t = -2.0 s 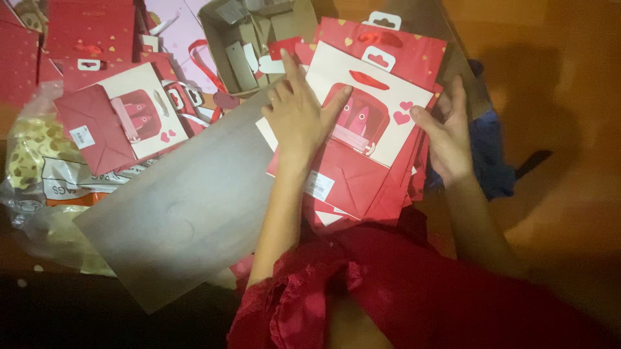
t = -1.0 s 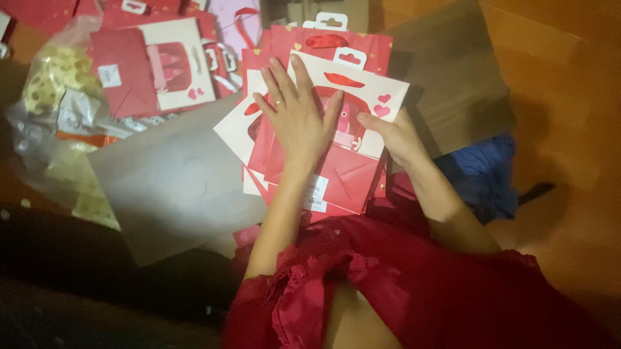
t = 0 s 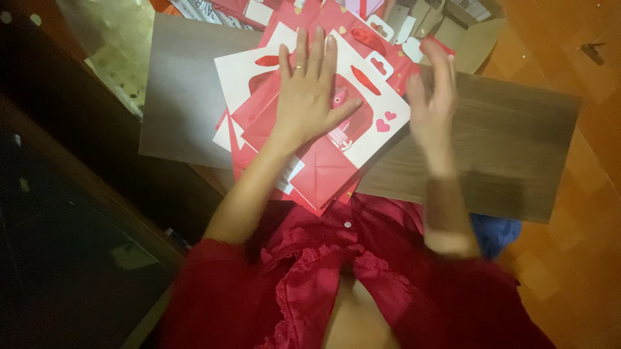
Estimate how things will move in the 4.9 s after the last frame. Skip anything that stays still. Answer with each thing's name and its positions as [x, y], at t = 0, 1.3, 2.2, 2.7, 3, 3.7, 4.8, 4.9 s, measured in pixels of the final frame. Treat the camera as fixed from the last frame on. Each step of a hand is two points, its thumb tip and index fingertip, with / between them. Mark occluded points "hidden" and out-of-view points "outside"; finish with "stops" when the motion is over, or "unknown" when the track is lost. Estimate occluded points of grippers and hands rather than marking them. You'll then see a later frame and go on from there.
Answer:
stack of red and white gift bags: [315, 116] [312, 127] [311, 128] [312, 131] [311, 135] [306, 140] [344, 133] [364, 130]
left hand: [360, 99]/[326, 39] [293, 65]/[279, 38] [239, 55]/[226, 61] [341, 110]/[294, 44] [326, 118]/[285, 82] [301, 105]/[267, 73] [381, 108]/[402, 18] [423, 110]/[469, 34]
right hand: [410, 77]/[427, 46] [365, 81]/[366, 47] [373, 80]/[366, 57] [380, 78]/[383, 28] [353, 129]/[378, 40] [325, 111]/[349, 43] [372, 137]/[424, 34] [404, 136]/[496, 52]

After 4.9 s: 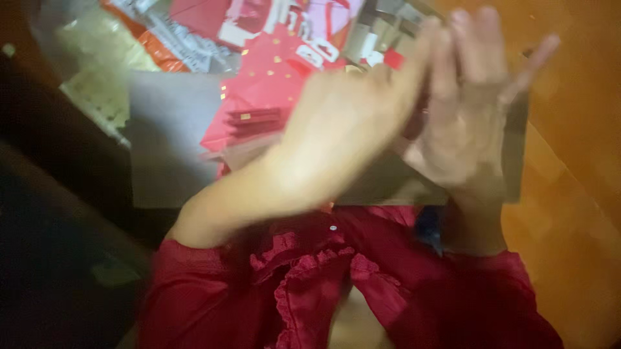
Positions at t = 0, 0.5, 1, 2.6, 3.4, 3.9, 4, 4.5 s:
stack of red and white gift bags: [340, 121] [330, 144] [329, 142] [338, 140] [329, 125] [321, 114] [322, 111] [337, 113]
left hand: [390, 98]/[419, 23] [349, 140]/[356, 121] [369, 161]/[386, 93] [398, 51]/[389, 49] [386, 81]/[367, 94] [243, 104]/[274, 43] [245, 142]/[264, 52] [299, 121]/[283, 92]
right hand: [377, 127]/[444, 38] [382, 145]/[387, 104] [386, 140]/[385, 100] [383, 146]/[391, 150] [372, 128]/[371, 122] [373, 126]/[373, 112] [369, 129]/[373, 106] [364, 123]/[368, 103]

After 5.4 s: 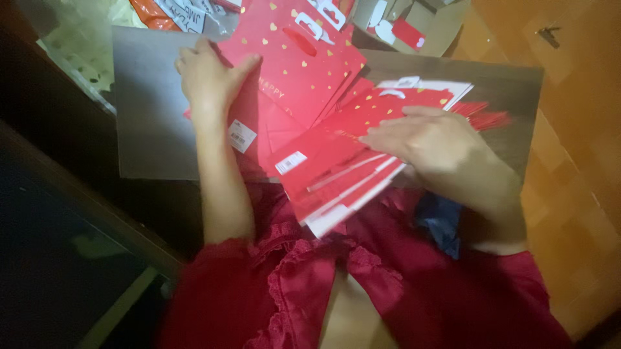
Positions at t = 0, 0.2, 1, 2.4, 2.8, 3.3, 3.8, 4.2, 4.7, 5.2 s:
stack of red and white gift bags: [374, 150] [393, 159] [393, 164] [348, 102] [346, 88] [367, 98] [379, 104] [370, 108] [363, 96] [352, 92]
bunch of red gift bags with gold hearts: [281, 85] [282, 93] [323, 74] hidden hidden hidden hidden hidden hidden hidden
left hand: [258, 62]/[214, 46] [248, 69]/[223, 66] [285, 57]/[269, 22] [219, 62]/[270, 30] [273, 113]/[232, 4] [325, 115]/[301, 30] [337, 103]/[325, 57] [402, 183]/[411, 55] [374, 96]/[380, 71] [375, 112]/[363, 71]
right hand: [404, 161]/[371, 139] [419, 158]/[383, 147] [435, 174]/[401, 152] [365, 121]/[368, 100] [346, 123]/[360, 52] [351, 129]/[378, 42] [510, 77]/[469, 15] [510, 66]/[477, 7] [522, 55]/[437, 19] [570, 71]/[479, 8]

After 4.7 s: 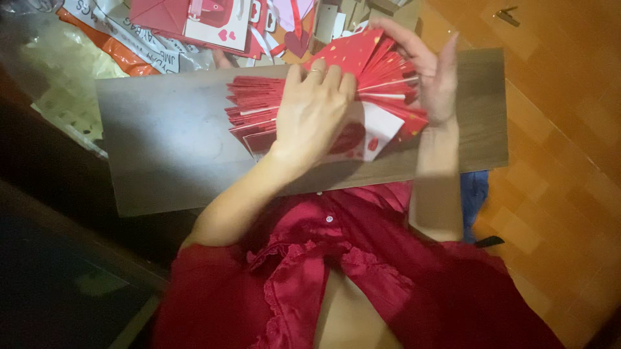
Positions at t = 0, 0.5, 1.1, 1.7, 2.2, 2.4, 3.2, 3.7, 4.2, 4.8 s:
stack of red and white gift bags: [330, 102] [319, 100] [310, 109] [295, 81] [307, 109] [316, 112] [310, 110] [308, 108] [308, 102] [308, 110]
left hand: [342, 100]/[341, 77] [345, 115]/[324, 79] [325, 98]/[323, 88] [223, 98]/[210, 55] [247, 120]/[236, 80] [246, 138]/[221, 77] [260, 104]/[237, 28] [350, 160]/[323, 34] [358, 227]/[381, 92] [385, 178]/[363, 27]
right hand: [463, 38]/[384, 21] [511, 45]/[419, 4] [461, 75]/[405, 28] [380, 154]/[421, 65] [346, 132]/[377, 75] [353, 121]/[382, 70] [348, 127]/[370, 84] [354, 123]/[389, 70] [361, 117]/[382, 67] [347, 142]/[386, 74]

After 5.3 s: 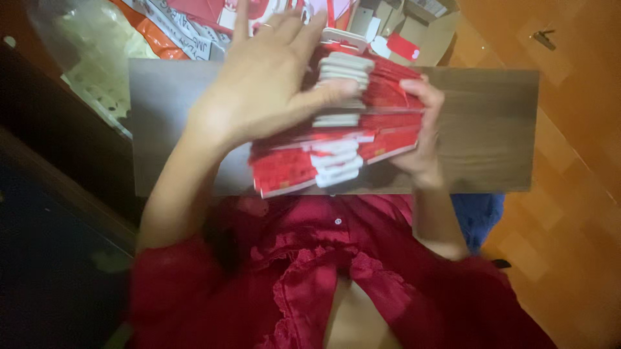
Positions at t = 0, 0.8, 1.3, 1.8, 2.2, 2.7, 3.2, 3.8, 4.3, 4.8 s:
stack of red and white gift bags: [337, 111] [338, 102] [345, 118] [342, 115] [367, 89] [379, 97] [383, 103] [387, 98] [382, 101] [381, 103]
left hand: [353, 99]/[328, 8] [303, 134]/[302, 37] [297, 120]/[304, 95] [294, 123]/[309, 71] [319, 124]/[299, 60] [309, 141]/[301, 76] [370, 80]/[328, 18] [389, 125]/[361, 38] [357, 127]/[353, 59] [350, 129]/[348, 71]
right hand: [364, 135]/[412, 85] [374, 168]/[440, 44] [358, 159]/[449, 74] [360, 140]/[408, 84] [411, 116]/[455, 59] [345, 118]/[357, 61] [362, 117]/[353, 50] [401, 119]/[431, 45] [525, 124]/[500, 60] [542, 109]/[521, 54]

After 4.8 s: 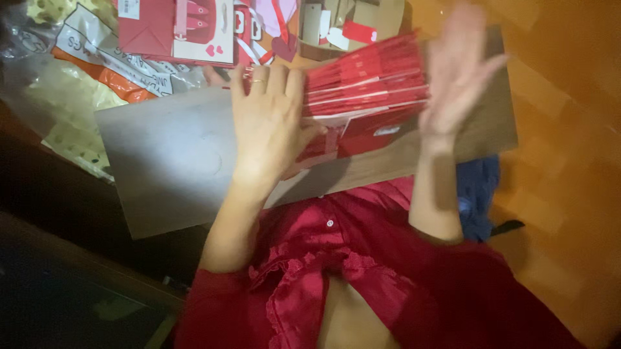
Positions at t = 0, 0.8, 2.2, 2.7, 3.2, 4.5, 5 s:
stack of red and white gift bags: [340, 97] [332, 98] [322, 115] [324, 118] [325, 113] [321, 110] [317, 109]
left hand: [318, 129]/[297, 75] [316, 123]/[302, 88] [304, 129]/[298, 116] [314, 128]/[312, 108] [314, 118]/[314, 108] [318, 128]/[316, 74] [326, 140]/[320, 63]
right hand: [500, 65]/[470, 13] [399, 109]/[424, 11] [335, 140]/[330, 89] [343, 147]/[334, 97] [356, 146]/[365, 131] [398, 142]/[414, 131] [391, 138]/[398, 132]

